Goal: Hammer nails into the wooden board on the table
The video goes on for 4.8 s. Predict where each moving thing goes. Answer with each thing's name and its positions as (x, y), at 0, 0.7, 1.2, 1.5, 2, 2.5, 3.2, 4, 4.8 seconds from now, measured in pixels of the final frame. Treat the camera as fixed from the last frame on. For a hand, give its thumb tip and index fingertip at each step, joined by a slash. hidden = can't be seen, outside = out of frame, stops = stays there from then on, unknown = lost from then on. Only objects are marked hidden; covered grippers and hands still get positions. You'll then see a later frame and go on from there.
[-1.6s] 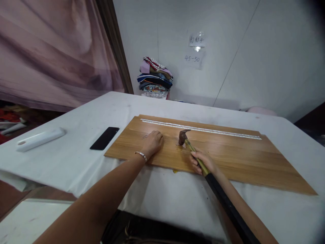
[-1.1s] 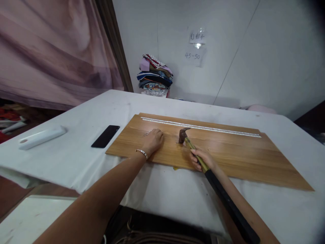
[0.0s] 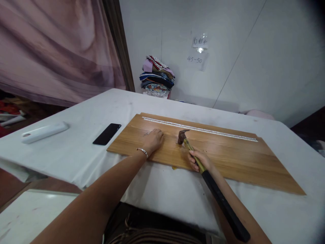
right hand: (188, 151)/(191, 155) (188, 151)/(189, 153) (188, 151)/(188, 154) (189, 151)/(191, 153) (189, 151)/(190, 153) (189, 151)/(190, 153) (188, 151)/(189, 152) (188, 151)/(188, 151) (189, 151)/(186, 149)

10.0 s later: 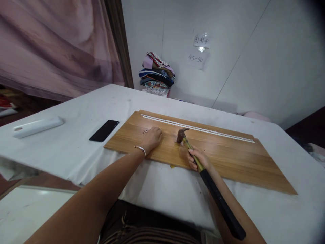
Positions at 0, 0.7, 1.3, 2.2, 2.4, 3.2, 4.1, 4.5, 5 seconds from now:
left hand: (161, 133)/(161, 137) (161, 134)/(161, 137) (161, 133)/(161, 137) (161, 134)/(161, 137) (161, 133)/(161, 137) (155, 130)/(158, 131) (149, 134)/(149, 136) (150, 137)/(149, 141) (152, 139)/(149, 143)

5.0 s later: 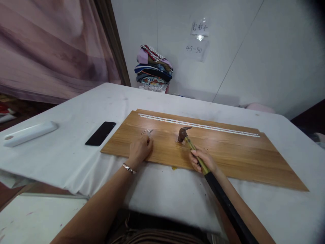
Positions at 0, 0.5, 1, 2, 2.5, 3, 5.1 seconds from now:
claw hammer with yellow and black handle: (205, 170) (204, 171) (204, 171) (204, 171) (203, 172) (203, 171) (145, 164)
left hand: (151, 140)/(149, 143) (151, 140)/(149, 143) (151, 140)/(149, 144) (151, 140)/(149, 142) (151, 141)/(149, 143) (150, 141)/(150, 143) (170, 137)/(168, 139)
right hand: (190, 151)/(190, 152) (189, 152)/(189, 151) (189, 152)/(188, 151) (189, 152)/(190, 153) (188, 152)/(189, 152) (188, 152)/(190, 154) (228, 142)/(229, 141)

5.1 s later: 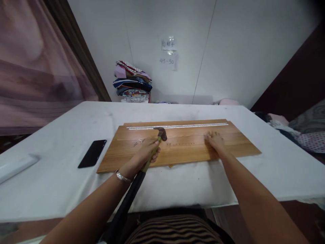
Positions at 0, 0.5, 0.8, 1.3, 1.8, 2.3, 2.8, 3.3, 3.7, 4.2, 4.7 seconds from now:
claw hammer with yellow and black handle: (145, 168) (151, 167) stops
left hand: (162, 140)/(160, 143) (167, 140)/(166, 146) (168, 140)/(167, 146) (167, 139)/(166, 145) (167, 141)/(167, 145) (167, 141)/(167, 146) (168, 141)/(167, 148) (168, 142)/(167, 149) (168, 142)/(167, 148) stops

